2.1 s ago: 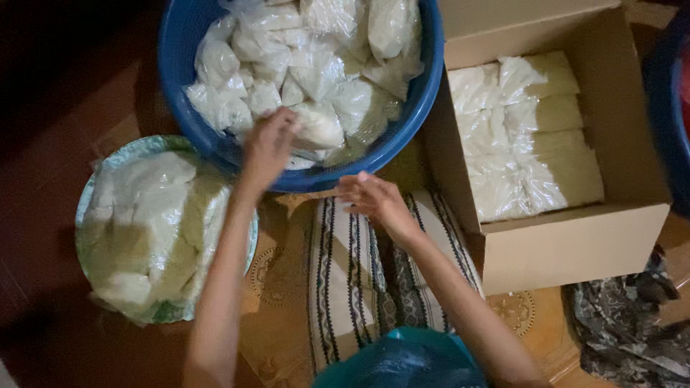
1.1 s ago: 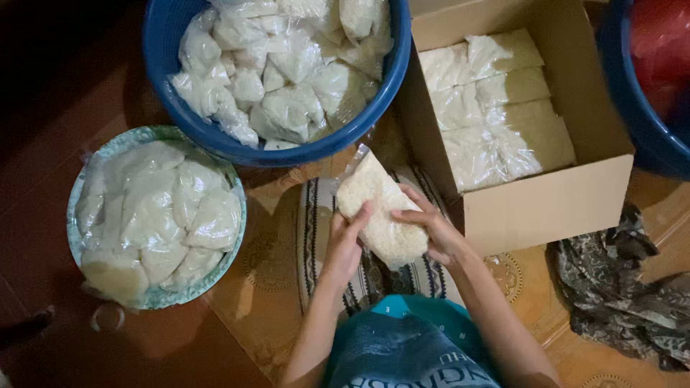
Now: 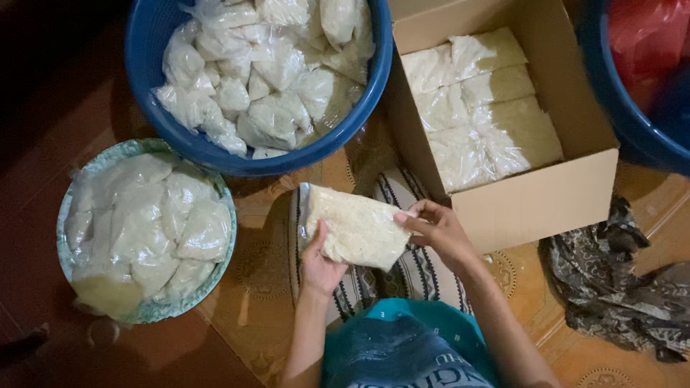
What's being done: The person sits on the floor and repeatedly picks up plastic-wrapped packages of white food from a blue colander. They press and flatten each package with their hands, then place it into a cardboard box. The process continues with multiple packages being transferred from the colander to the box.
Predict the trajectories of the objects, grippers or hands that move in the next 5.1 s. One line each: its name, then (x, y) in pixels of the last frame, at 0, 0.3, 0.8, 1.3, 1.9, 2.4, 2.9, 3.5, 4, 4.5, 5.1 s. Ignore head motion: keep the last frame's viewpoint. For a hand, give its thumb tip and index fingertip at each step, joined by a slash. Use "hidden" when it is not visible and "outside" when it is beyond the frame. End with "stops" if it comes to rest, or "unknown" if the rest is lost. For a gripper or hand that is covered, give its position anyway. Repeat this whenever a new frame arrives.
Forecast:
plastic-wrapped white food package: (358, 226) (363, 221) (369, 211) (392, 217) (401, 210) (422, 219) (419, 241) (416, 241) (433, 182) (492, 111) (509, 113)
left hand: (318, 223)/(339, 209) (321, 219)/(342, 204) (324, 211)/(348, 195) (444, 296)/(454, 248) (462, 293)/(448, 226) (446, 264)/(428, 203) (396, 199)/(377, 159) (364, 203)/(375, 212) (372, 161)/(385, 164) (461, 109)/(465, 110) (468, 126)/(460, 108)
right hand: (400, 219)/(406, 221) (419, 205)/(425, 207) (435, 185)/(440, 190) (414, 193)/(382, 198) (438, 189)/(387, 186) (464, 186)/(396, 184) (457, 193)/(388, 199) (441, 191)/(386, 212) (529, 158)/(459, 160) (535, 108)/(538, 93) (461, 137)/(479, 106)

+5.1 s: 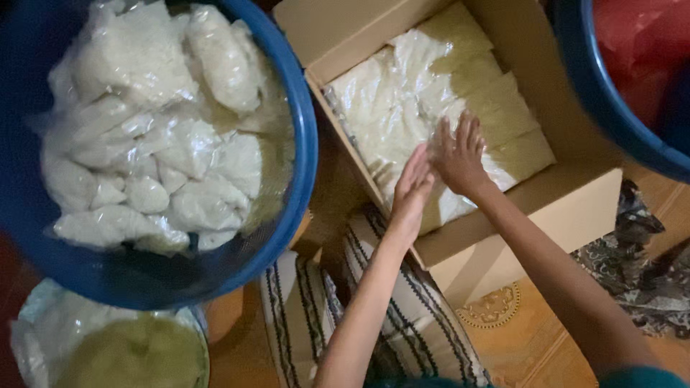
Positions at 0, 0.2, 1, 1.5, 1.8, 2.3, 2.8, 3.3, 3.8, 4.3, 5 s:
plastic-wrapped white food package: (209, 205) (209, 205) (193, 200) (201, 213) (220, 230) (314, 305) (330, 313) (344, 364) (339, 341) (350, 318) (447, 180)
left hand: (433, 175)/(421, 144) (417, 212)/(409, 179) (211, 220)/(208, 200) (198, 209)/(198, 200) (202, 269)/(195, 248) outside/(297, 356) outside/(348, 355) (294, 346)/(305, 305) (280, 307)/(297, 305) (280, 294)/(298, 282) (400, 199)/(402, 189)
right hand: (432, 158)/(447, 117) (421, 177)/(424, 145) (234, 259)/(230, 239) (253, 255)/(249, 237) (276, 251)/(262, 262) (355, 259)/(295, 280) (394, 283)/(327, 313) (397, 311)/(321, 354) (380, 292)/(320, 341) (436, 283)/(352, 306) (469, 176)/(470, 155)

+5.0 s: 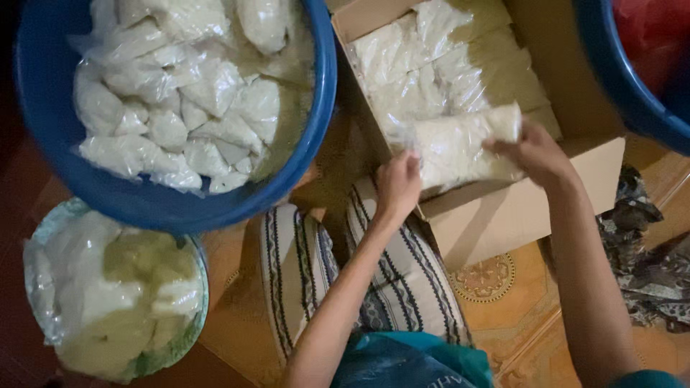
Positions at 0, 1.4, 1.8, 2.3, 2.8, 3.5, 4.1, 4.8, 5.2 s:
plastic-wrapped white food package: (464, 148) (515, 147) stops
plastic-wrapped white food package: (263, 22) (263, 22) (263, 22) (241, 19) (234, 185) (355, 286) (374, 276) (373, 280) (386, 304)
left hand: (417, 158)/(419, 151) (290, 179)/(288, 171) (240, 112)/(233, 104) (270, 52)/(263, 39) (284, 206)/(287, 177) (385, 305)/(340, 250) (437, 376)/(411, 290) (439, 374)/(446, 312) (354, 257)/(342, 230)
right hand: (486, 141)/(489, 124) (359, 111)/(358, 96) (268, 154)/(262, 145) (289, 135)/(286, 131) (330, 158)/(285, 169) (393, 248)/(349, 227) (437, 231)/(360, 208) (417, 244)/(346, 233) (419, 252)/(346, 259)

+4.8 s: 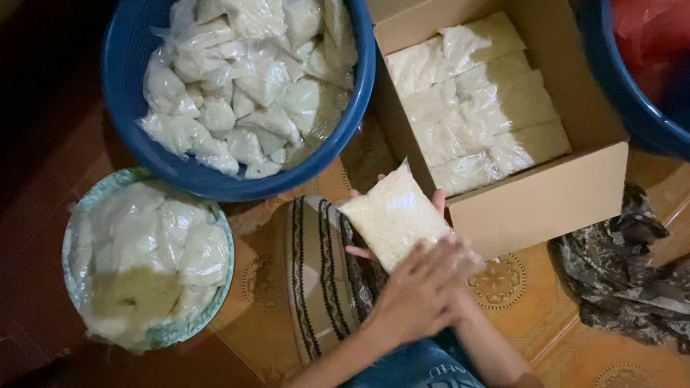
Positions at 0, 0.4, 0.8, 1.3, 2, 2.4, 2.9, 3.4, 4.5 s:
plastic-wrapped white food package: (404, 223) (415, 245) (432, 229) (459, 118) (449, 108) (440, 124) (446, 128) stops
plastic-wrapped white food package: (339, 32) (339, 32) (339, 32) (339, 32) (339, 32) (339, 32) (339, 32) (333, 16) (353, 153)
left hand: (462, 312)/(470, 252) (386, 206)/(373, 189) (396, 191)/(401, 211) (410, 107)/(421, 111) (419, 90)/(399, 83) (364, 116)/(365, 102) (300, 107)/(299, 99) (353, 67)/(344, 44) (404, 202)/(406, 177)
right hand: (445, 192)/(381, 183) (446, 199)/(381, 203) (474, 184)/(401, 188) (546, 86)/(495, 94) (478, 93)/(482, 82) (419, 103)/(438, 72) (328, 108)/(326, 91) (355, 104)/(351, 96) (371, 115)/(328, 124)

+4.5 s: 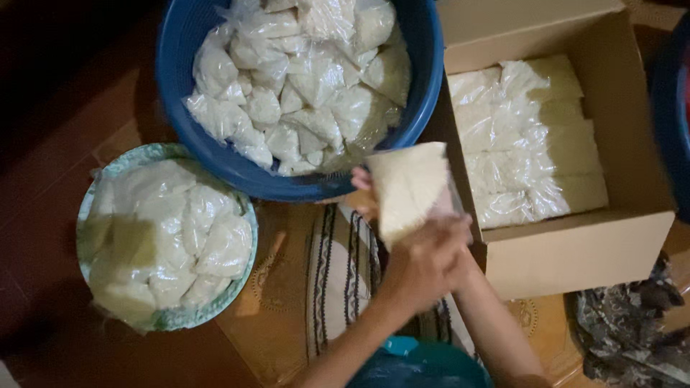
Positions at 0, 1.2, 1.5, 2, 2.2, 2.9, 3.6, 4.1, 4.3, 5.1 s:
plastic-wrapped white food package: (414, 192) (456, 249) (434, 270) (439, 271) (451, 248) (436, 297) (427, 243) (463, 223) (491, 188) (547, 110)
left hand: (461, 251)/(467, 227) (488, 300)/(465, 239) (486, 294)/(464, 228) (473, 305)/(465, 244) (498, 357)/(518, 308) (429, 261)/(429, 252) (411, 206)/(403, 199) (428, 219)/(428, 194) (468, 184)/(464, 171) (508, 130)/(494, 116)
right hand: (437, 155)/(383, 153) (495, 203)/(439, 172) (472, 234)/(410, 205) (473, 231)/(412, 210) (458, 204)/(415, 185) (450, 249)/(379, 270) (512, 226)/(437, 230) (488, 243)/(480, 215) (516, 205)/(519, 193) (513, 117)/(559, 83)

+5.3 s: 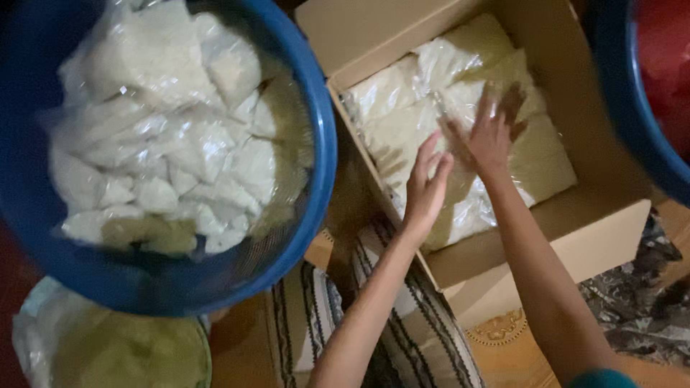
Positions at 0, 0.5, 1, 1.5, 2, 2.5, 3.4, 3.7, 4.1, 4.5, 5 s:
plastic-wrapped white food package: (106, 226) (106, 226) (95, 215) (100, 209) (180, 316) outside outside outside outside outside outside
left hand: (450, 159)/(436, 135) (262, 265)/(271, 245) (153, 227)/(129, 207) (145, 208)/(139, 199) (208, 307)/(173, 279) outside/(259, 354) (298, 380)/(303, 346) (284, 380)/(270, 349) outside/(229, 376) outside/(197, 381) outside
right hand: (448, 122)/(494, 87) (308, 233)/(312, 184) (181, 312)/(169, 273) (187, 302)/(182, 270) (243, 277)/(219, 286) (357, 314)/(301, 348) outside/(272, 387) (357, 333)/(331, 336) (356, 343)/(309, 344) (350, 342)/(310, 349) (375, 328)/(309, 340)

